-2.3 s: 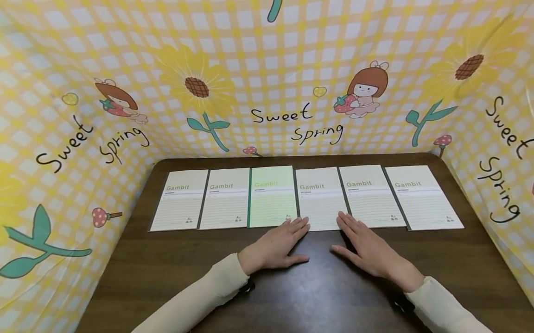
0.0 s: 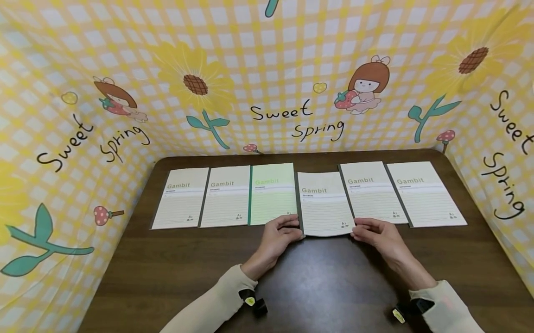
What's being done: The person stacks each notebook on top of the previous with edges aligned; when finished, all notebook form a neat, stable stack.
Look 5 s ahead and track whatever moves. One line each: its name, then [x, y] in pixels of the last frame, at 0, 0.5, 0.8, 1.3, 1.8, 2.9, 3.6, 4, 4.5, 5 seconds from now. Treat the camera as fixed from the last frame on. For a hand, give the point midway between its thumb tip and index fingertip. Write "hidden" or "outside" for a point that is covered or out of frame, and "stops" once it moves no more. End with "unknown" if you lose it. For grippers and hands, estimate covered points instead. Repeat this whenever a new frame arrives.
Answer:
cream Gambit notebook: [325, 203] [315, 202] [301, 198] [280, 194] [274, 193] stops
left hand: [291, 222] [282, 221] [268, 219] [248, 216] [241, 212] [240, 214] [240, 214] [240, 214] [230, 217] [212, 219]
right hand: [344, 224] [335, 219] [320, 217] [297, 213] [291, 213] [288, 216] [288, 216] [288, 216] [283, 206] [255, 209]

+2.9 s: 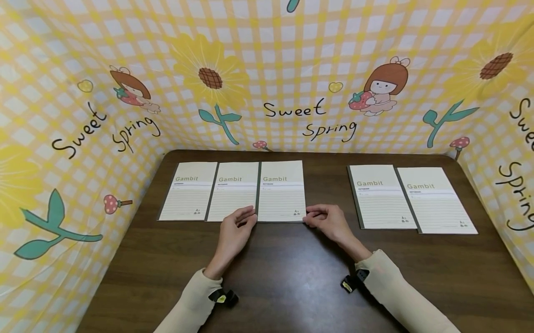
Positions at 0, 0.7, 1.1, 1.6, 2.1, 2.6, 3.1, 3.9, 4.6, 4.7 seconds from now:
cream Gambit notebook: [234, 191] [234, 191] [234, 191] [234, 191] [234, 191] [234, 191] [234, 191] [231, 211] [229, 226] [229, 226]
left hand: [247, 210] [247, 210] [247, 211] [238, 213] [219, 214] [220, 216] [224, 220] [221, 240] [220, 259] [220, 259]
right hand: [295, 214] [295, 215] [295, 215] [291, 205] [262, 206] [226, 225] unknown

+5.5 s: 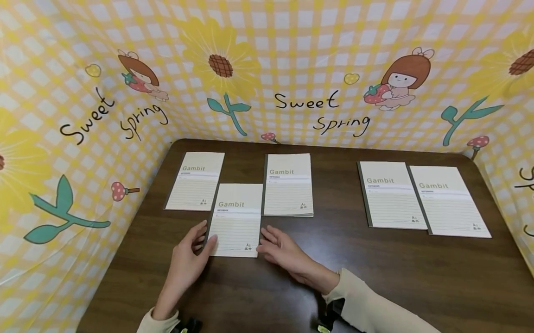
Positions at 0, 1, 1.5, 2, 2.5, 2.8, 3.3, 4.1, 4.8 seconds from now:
cream Gambit notebook: [235, 219] [230, 224] [234, 217] [264, 200] [283, 185] [287, 183] stops
left hand: [204, 226] [195, 230] [200, 227] [228, 209] [248, 195] [255, 191] stops
right hand: [253, 234] [247, 236] [252, 231] [279, 214] [296, 197] [300, 195] stops

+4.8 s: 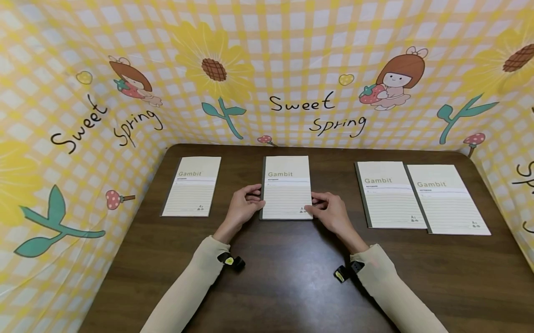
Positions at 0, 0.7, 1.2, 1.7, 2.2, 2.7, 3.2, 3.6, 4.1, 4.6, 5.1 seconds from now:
cream Gambit notebook: [191, 186] [191, 186] [191, 186] [191, 186] [191, 186] [193, 187] [204, 196] [216, 206] [219, 211] stops
left hand: [255, 193] [237, 202] [201, 207] [177, 212] [177, 217] [179, 220] [192, 235] [207, 249] [214, 260] [197, 236] [186, 231]
right hand: [299, 200] [287, 198] [243, 224] [216, 229] [197, 225] [197, 229] [212, 241] [229, 252] [237, 256] [233, 239] [236, 232]

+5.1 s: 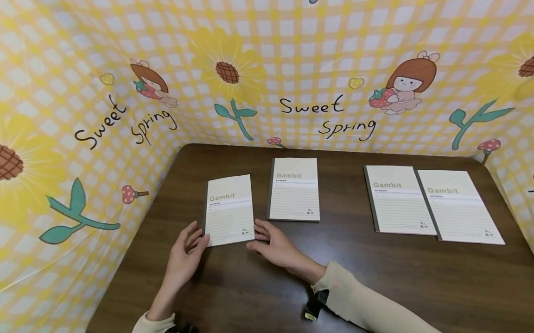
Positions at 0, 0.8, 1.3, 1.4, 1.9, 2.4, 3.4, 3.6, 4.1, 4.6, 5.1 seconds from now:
cream Gambit notebook: [229, 209] [229, 222] [233, 211] [236, 207] [266, 190] [291, 187] stops
left hand: [195, 227] [196, 240] [199, 231] [203, 226] [233, 206] [257, 198] [261, 200] [261, 200] [270, 198] [313, 221] [347, 242]
right hand: [243, 230] [247, 234] [251, 226] [255, 222] [282, 208] [304, 203] [307, 205] [307, 205] [311, 205] [338, 221] [384, 230]

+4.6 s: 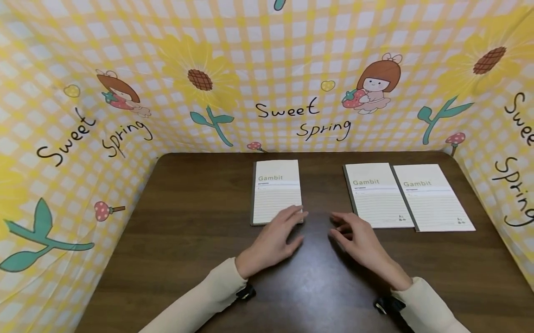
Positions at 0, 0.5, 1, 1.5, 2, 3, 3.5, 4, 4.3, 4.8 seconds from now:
cream Gambit notebook: [378, 195] [378, 195] [378, 195] [378, 195] [373, 197] [345, 215] [346, 216] [346, 216] [349, 223] [351, 228]
left hand: [296, 223] [331, 242] [356, 244] [363, 242] [356, 245] [324, 266] [322, 244] [312, 229] [308, 229] [313, 237]
right hand: [321, 221] [365, 227] [385, 230] [383, 230] [378, 236] [349, 263] [360, 247] [368, 239] [367, 244] [366, 249]

